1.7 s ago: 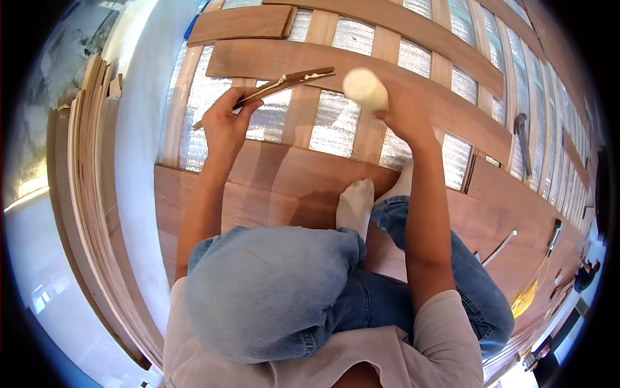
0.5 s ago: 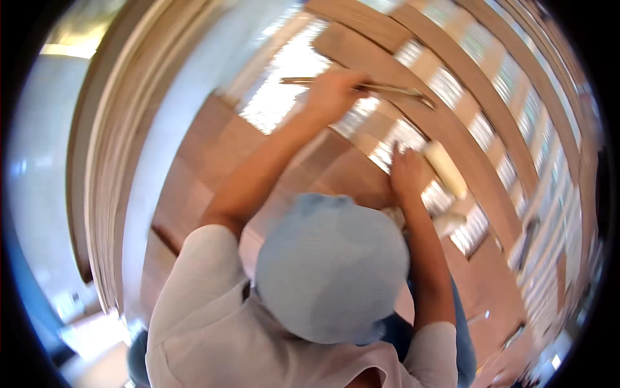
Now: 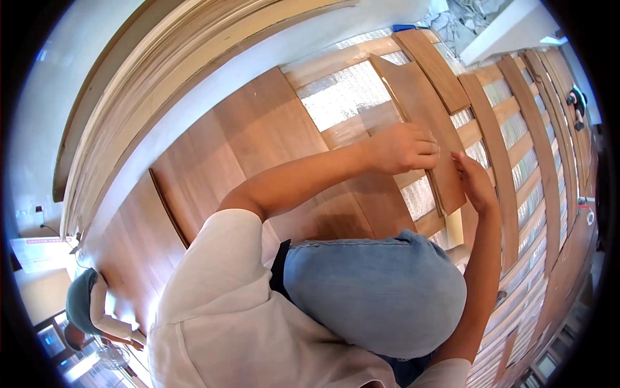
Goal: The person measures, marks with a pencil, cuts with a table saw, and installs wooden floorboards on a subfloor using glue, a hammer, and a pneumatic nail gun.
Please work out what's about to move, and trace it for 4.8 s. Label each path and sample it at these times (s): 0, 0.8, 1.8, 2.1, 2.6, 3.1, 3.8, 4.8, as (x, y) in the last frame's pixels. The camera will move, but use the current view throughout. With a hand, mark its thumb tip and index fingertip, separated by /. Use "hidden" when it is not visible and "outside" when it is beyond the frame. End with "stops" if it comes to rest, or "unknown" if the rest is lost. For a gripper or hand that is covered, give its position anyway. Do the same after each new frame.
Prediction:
short wooden floorboard: (418, 116) (327, 100) stops
claw hammer: (499, 309) (499, 309) (499, 309) (499, 309) (499, 309) (499, 309) (475, 323) (522, 221)
left hand: (425, 158)/(432, 157) (300, 116)/(298, 96) (304, 123)/(310, 105) (305, 123)/(310, 106) (301, 120)/(304, 111) (282, 116)/(286, 105) (281, 110)/(275, 101) (314, 98)/(312, 82)
right hand: (462, 153)/(451, 151) (354, 91)/(358, 105) (347, 93)/(354, 102) (346, 96)/(354, 104) (348, 101)/(349, 107) (475, 238)/(476, 238) (464, 324)/(478, 321) (515, 224)/(516, 224)

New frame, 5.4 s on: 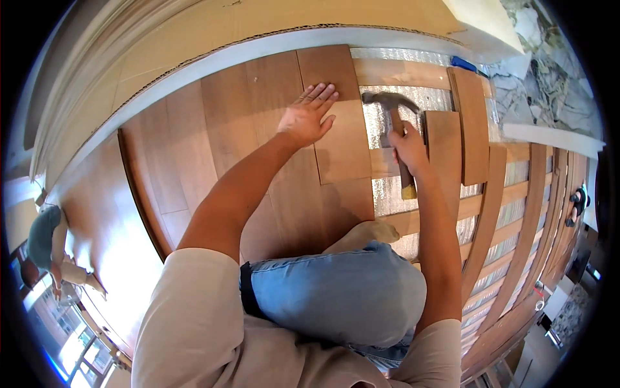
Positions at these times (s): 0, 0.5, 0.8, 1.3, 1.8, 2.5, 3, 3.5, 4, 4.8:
claw hammer: (398, 131) (400, 144) (398, 153) (402, 164) (411, 195) (404, 196) (406, 203) stops
left hand: (332, 115)/(335, 92) (334, 113)/(335, 91) (333, 113)/(335, 92) (332, 112)/(335, 92) (332, 114)/(331, 86) (339, 108)/(337, 77) (342, 131)/(341, 98) (350, 136)/(364, 119) (380, 173)/(397, 163) (401, 225)/(412, 222)
right hand: (391, 132)/(394, 131) (390, 148)/(394, 147) (392, 156)/(394, 154) (395, 167)/(398, 159) (403, 198)/(408, 190) (398, 203)/(411, 202) (432, 307)/(435, 305) (383, 374)/(385, 362) (373, 361)/(371, 357) (313, 347)/(317, 347)

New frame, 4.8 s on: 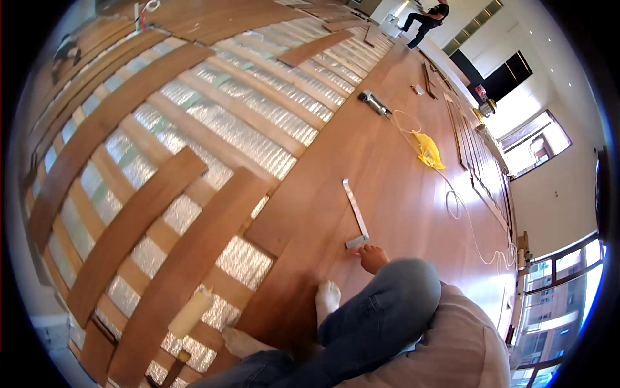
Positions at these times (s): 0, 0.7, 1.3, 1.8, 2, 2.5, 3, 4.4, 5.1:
pneumatic nail gun: (374, 103) (374, 103) (374, 103) (374, 103) (374, 103) (381, 114) (430, 276) (189, 271) outside
left hand: (184, 330)/(173, 325) (237, 191)/(238, 182) (320, 139)/(317, 133) (324, 142)/(321, 135) (324, 145)/(321, 139) (324, 143)/(321, 137) (311, 159)/(305, 158) outside unknown
right hand: (364, 258)/(361, 252) (375, 175)/(377, 175) (361, 176)/(367, 172) (373, 154)/(377, 150) (378, 115)/(382, 110) (378, 125)/(381, 120) (422, 281)/(424, 292) (170, 266)/(182, 268) outside

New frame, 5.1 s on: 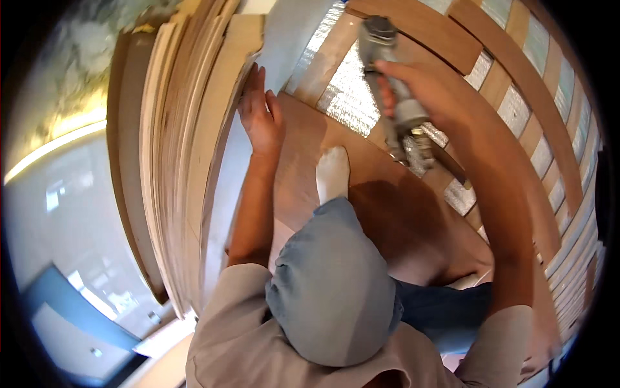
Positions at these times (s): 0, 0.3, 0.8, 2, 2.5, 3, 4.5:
pneumatic nail gun: (392, 87) (347, 57) (302, 67) (293, 96) (316, 107) (363, 135) (457, 120)
left hand: (271, 94)/(265, 70) (324, 17)/outside (334, 43)/(321, 29) (310, 70)/(308, 67) (335, 79)/(331, 74) (385, 107)/(383, 99) (349, 58)/(348, 62)
right hand: (379, 65)/(384, 86) (334, 52)/(332, 60) (283, 64)/(287, 69) (266, 88)/(269, 100) (285, 99)/(291, 107) (336, 117)/(339, 124) (443, 143)/(465, 104)

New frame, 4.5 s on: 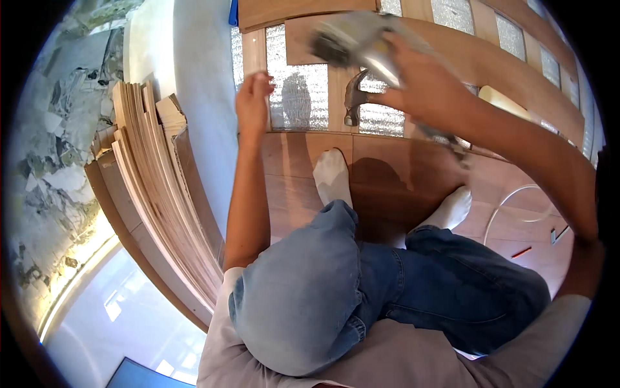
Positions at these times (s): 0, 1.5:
pneumatic nail gun: (383, 60) (494, 214)
left hand: (261, 74)/(267, 76) (335, 71)/(350, 23)
right hand: (386, 93)/(385, 38) (478, 218)/(505, 213)

